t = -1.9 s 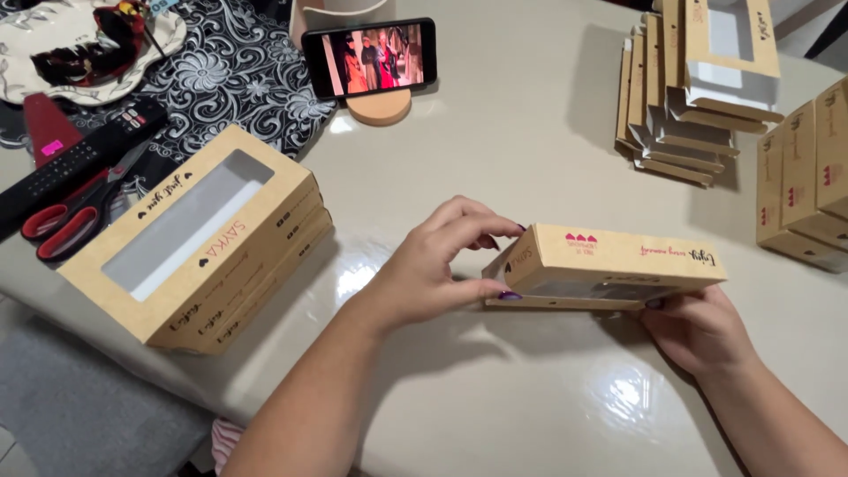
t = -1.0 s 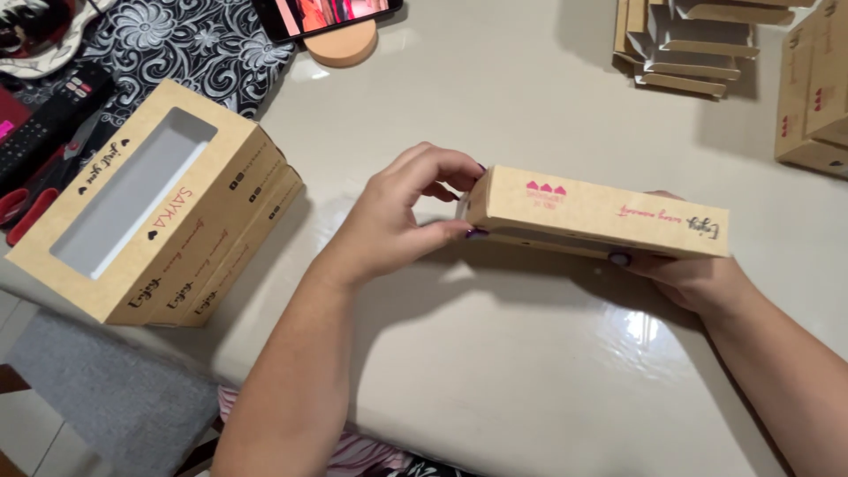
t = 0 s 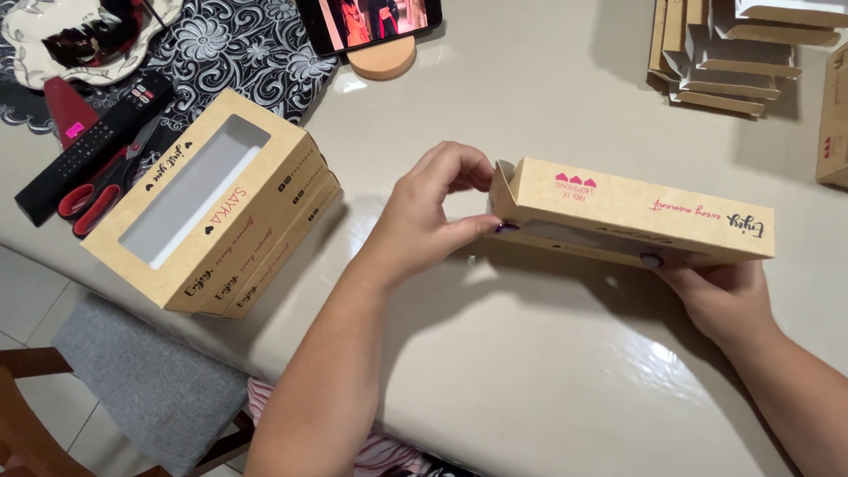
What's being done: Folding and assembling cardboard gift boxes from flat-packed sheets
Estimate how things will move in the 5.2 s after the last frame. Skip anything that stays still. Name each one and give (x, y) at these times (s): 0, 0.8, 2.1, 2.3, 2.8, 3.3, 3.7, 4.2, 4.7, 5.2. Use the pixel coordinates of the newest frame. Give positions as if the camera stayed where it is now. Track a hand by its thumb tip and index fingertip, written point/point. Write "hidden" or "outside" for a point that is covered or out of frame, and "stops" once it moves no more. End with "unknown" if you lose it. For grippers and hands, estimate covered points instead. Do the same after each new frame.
kraft cardboard gift box with window: (633, 215) (652, 188) (626, 247) (644, 248) (654, 245) (656, 252) (640, 275) (638, 265) (602, 292) (549, 342)
left hand: (495, 222)/(486, 179) (509, 236)/(517, 184) (529, 304)/(545, 270) (559, 313)/(563, 295) (579, 298)/(543, 313) (557, 289)/(550, 230) (539, 269)/(558, 256) (535, 244)/(571, 220) (552, 299)/(575, 236) (553, 265)/(568, 204)
right hand: (657, 262)/(670, 235) (707, 219)/(693, 177) (686, 243)/(662, 218) (709, 233)/(665, 206) (713, 236)/(671, 207) (725, 223)/(672, 196) (731, 227)/(662, 200) (729, 228)/(696, 188) (690, 243)/(670, 209) (642, 276)/(606, 249)

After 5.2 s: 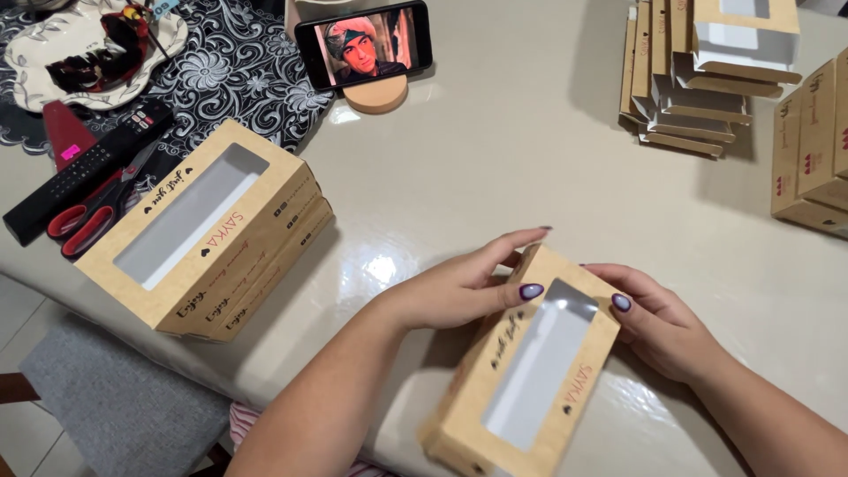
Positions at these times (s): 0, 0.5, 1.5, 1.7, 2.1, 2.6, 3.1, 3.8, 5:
kraft cardboard gift box with window: (530, 364) (510, 396) (505, 396) (503, 395) (504, 396) (500, 403) (518, 402) (526, 375) (530, 385)
left hand: (532, 289)/(546, 233) (527, 303)/(553, 291) (544, 310)/(566, 278) (537, 302)/(559, 271) (539, 307)/(560, 270) (538, 318)/(565, 274) (526, 339)/(562, 268) (527, 310)/(558, 238) (518, 318)/(551, 289)
right hand: (616, 301)/(583, 275) (599, 327)/(566, 304) (601, 345)/(568, 302) (591, 331)/(569, 316) (596, 338)/(559, 316) (592, 345)/(559, 314) (601, 305)/(570, 279) (651, 322)/(604, 282) (602, 335)/(574, 286)

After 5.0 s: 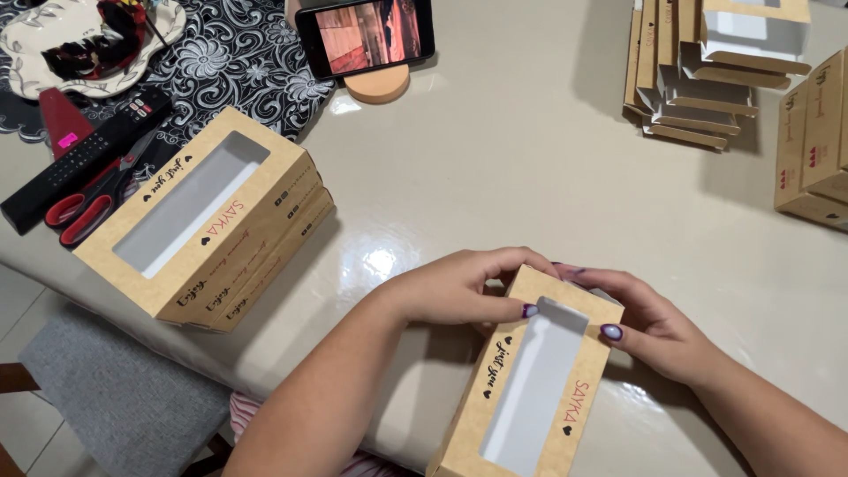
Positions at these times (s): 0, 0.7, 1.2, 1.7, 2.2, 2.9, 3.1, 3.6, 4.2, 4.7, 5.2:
kraft cardboard gift box with window: (533, 378) (521, 333) (522, 330) (515, 329) (695, 170) (568, 297) (561, 307) (586, 278) (670, 256) (584, 286) (582, 251)
left hand: (521, 310)/(555, 281) (534, 244)/(517, 215) (534, 240)/(511, 223) (520, 227)/(494, 205) (537, 271)/(541, 210) (555, 279)/(564, 266) (545, 254)/(555, 259) (550, 278)/(564, 273) (525, 278)/(542, 248) (519, 265)/(572, 229) (535, 257)/(529, 264)
right hand: (605, 328)/(578, 279) (604, 306)/(627, 265) (616, 316)/(635, 263) (610, 329)/(648, 296) (680, 287)/(675, 251) (607, 313)/(575, 327) (600, 323)/(572, 333) (623, 287)/(587, 281) (649, 296)/(629, 305) (623, 285)/(601, 259) (617, 297)/(605, 253)

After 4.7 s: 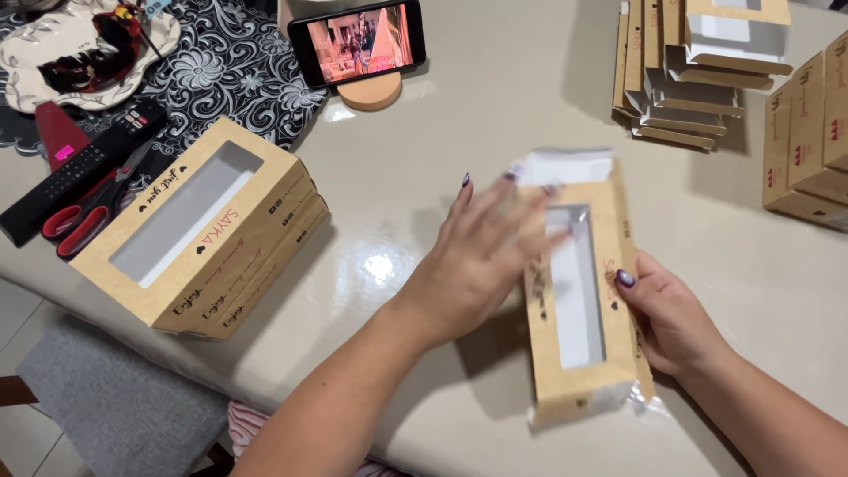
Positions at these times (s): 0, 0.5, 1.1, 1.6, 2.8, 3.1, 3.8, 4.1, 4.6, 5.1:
kraft cardboard gift box with window: (578, 285) (576, 250) (574, 233) (571, 258) (569, 256) (586, 256) (555, 188) (505, 71) (516, 33) (494, 49)
left hand: (513, 265)/(564, 228) (528, 257)/(523, 264) (509, 229)/(530, 211) (537, 258)/(526, 237) (536, 274)/(541, 246) (535, 262)/(545, 263) (509, 235)/(490, 186) (480, 206)/(465, 168) (471, 232)/(472, 212) (477, 231)/(476, 231)
right hand: (616, 283)/(595, 258) (611, 295)/(599, 252) (611, 296)/(586, 250) (611, 306)/(572, 299) (614, 310)/(589, 254) (592, 302)/(565, 276) (603, 256)/(589, 225) (544, 86)/(542, 84) (541, 61)/(555, 59) (325, 198)/(274, 118)

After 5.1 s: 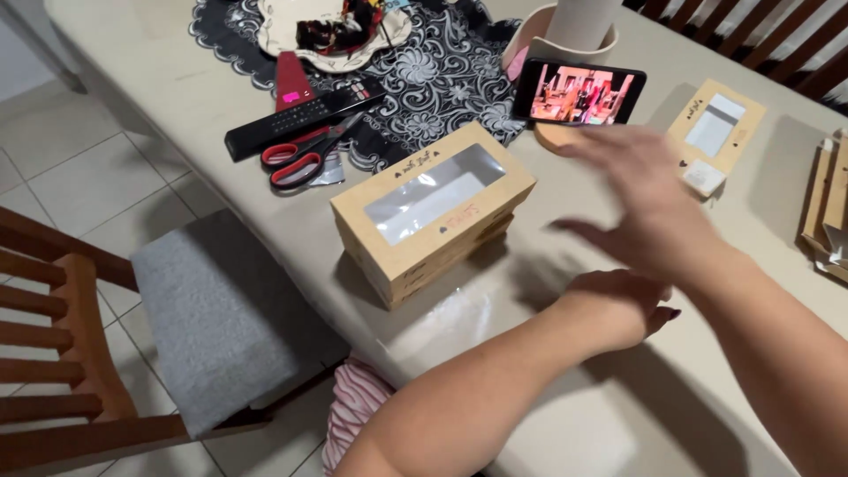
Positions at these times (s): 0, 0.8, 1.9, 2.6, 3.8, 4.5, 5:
kraft cardboard gift box with window: (435, 201) (832, 247) (792, 359) (800, 362) (817, 348) (803, 335) (806, 353)
left hand: (670, 308)/(655, 306) (649, 267)/(668, 274) (684, 315)/(705, 281) (688, 325)/(696, 287) (704, 279)/(699, 279) (704, 330)/(721, 307) (729, 374)/(735, 364)
right hand: (558, 229)/(568, 149) (823, 318)/outside (814, 423)/(798, 368) (807, 432)/(801, 371) (813, 405)/(805, 356) (838, 407)/(810, 364) (831, 416)/(781, 380)

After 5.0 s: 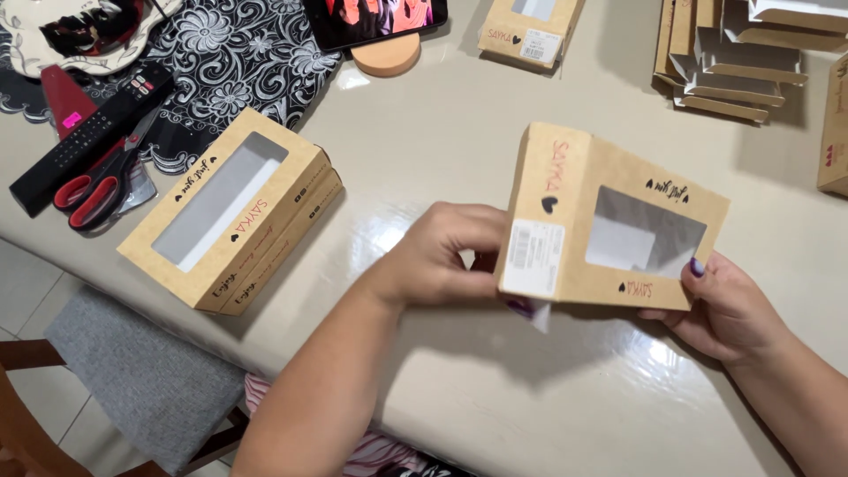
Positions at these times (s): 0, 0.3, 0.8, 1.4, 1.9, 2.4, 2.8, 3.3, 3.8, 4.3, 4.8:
kraft cardboard gift box with window: (625, 225) (645, 229) (657, 271) (616, 319) (610, 257) (618, 249) (621, 232) (614, 228) (612, 216) (611, 218) (619, 227)
left hand: (515, 291)/(531, 273) (537, 302)/(545, 282) (549, 304)/(588, 268) (547, 325)/(579, 231) (563, 248)/(540, 138) (566, 288)/(567, 239) (548, 242)/(573, 226) (524, 231)/(552, 217) (516, 214)/(546, 204) (524, 217)/(544, 212) (505, 242)/(530, 201)
right hand: (686, 272)/(648, 247) (705, 262)/(665, 230) (724, 240)/(711, 195) (707, 252)/(688, 221) (685, 283)/(652, 232) (675, 263)/(694, 228) (679, 256)/(698, 221) (681, 253)/(698, 217) (687, 256)/(698, 216) (690, 257)/(697, 218) (692, 261)/(704, 223)

